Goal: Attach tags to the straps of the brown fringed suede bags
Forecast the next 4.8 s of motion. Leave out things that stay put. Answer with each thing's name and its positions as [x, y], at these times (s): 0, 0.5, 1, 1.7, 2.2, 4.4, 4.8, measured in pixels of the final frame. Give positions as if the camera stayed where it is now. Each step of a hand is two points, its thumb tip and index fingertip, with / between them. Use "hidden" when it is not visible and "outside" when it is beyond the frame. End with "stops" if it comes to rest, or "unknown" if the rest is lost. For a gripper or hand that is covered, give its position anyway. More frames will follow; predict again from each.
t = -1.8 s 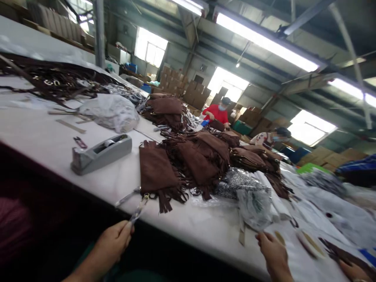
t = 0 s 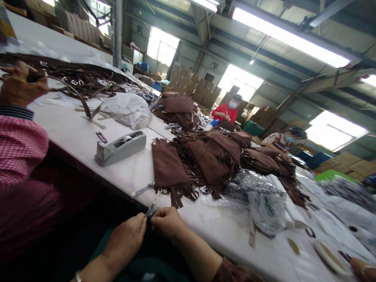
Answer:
brown fringed suede bag: [169, 167] [169, 168] [168, 167] [169, 171] [168, 171] hidden [178, 102]
left hand: [144, 221]/[144, 231] [153, 212]/[150, 225] [151, 215]/[150, 222] [161, 221]/[158, 236] [159, 219]/[156, 233] unknown
right hand: [155, 223]/[153, 225] [150, 221]/[148, 223] [150, 215]/[150, 218] [160, 224]/[155, 228] [162, 218]/[148, 219] unknown

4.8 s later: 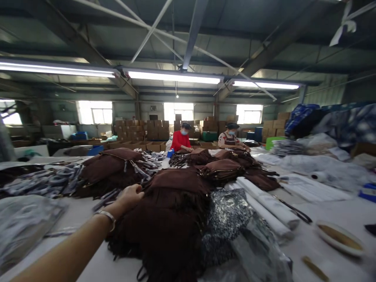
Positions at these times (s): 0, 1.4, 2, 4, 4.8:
brown fringed suede bag: [167, 192] outside outside hidden hidden

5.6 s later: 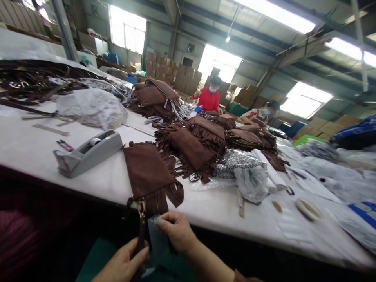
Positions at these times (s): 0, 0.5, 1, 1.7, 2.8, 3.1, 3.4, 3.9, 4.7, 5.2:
clear plastic strap sleeve: [157, 237] [153, 241] [150, 244] [147, 251] [146, 246] [146, 242] [146, 241] [143, 242] [127, 238] [129, 239]
left hand: [153, 247]/[151, 254] [145, 216]/[144, 215] [148, 217]/[145, 218] [153, 229]/[151, 233] [141, 210]/[144, 214] [140, 208]/[139, 211] [143, 212]/[139, 216] [140, 223]/[147, 229] [139, 220]/[138, 221] [139, 204]/[144, 208]
right hand: [155, 221]/[156, 228] [155, 231]/[153, 237] [153, 235]/[150, 240] [147, 240]/[145, 238] [144, 226]/[149, 233] [144, 221]/[147, 227] [143, 215]/[146, 222] [141, 210]/[142, 215] [122, 271]/[125, 268] [127, 278]/[126, 273]

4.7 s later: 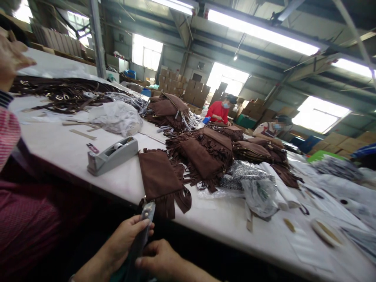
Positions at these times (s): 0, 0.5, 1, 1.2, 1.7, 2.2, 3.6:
clear plastic strap sleeve: [141, 235] [142, 236] [139, 240] [136, 241] [134, 235] [135, 240] [144, 231]
left hand: [152, 218]/[151, 220] [152, 204]/[156, 209] [148, 230]/[149, 237] [146, 228]/[144, 236] [141, 232]/[139, 244] [144, 241]/[142, 246] [145, 233]/[140, 251]
right hand: [135, 265]/[137, 264] [139, 272]/[138, 268] [147, 241]/[147, 245] [151, 231]/[145, 225] [143, 232]/[143, 230] [141, 234]/[139, 233] [142, 242]/[138, 236]

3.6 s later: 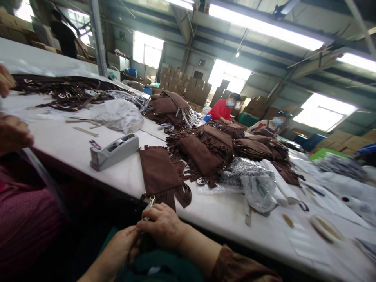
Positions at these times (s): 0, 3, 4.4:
clear plastic strap sleeve: [144, 222] [152, 211] [149, 217]
left hand: [145, 224]/[140, 241] [153, 223]/[147, 237] [140, 232]/[142, 243]
right hand: [142, 233]/[138, 227] [234, 224]/[237, 233] [149, 233]/[148, 237]

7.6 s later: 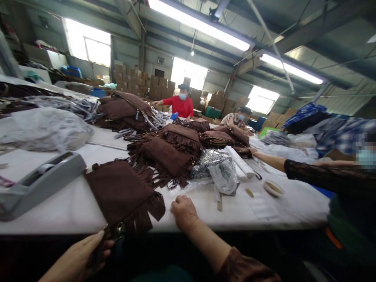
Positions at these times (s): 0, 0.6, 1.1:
clear plastic strap sleeve: [179, 193] [108, 269] [113, 268]
left hand: [107, 229]/[108, 235] [108, 243]/[112, 253] [96, 242]/[104, 251]
right hand: [173, 209]/[173, 209] [110, 248]/[116, 257] [111, 255]/[112, 259]

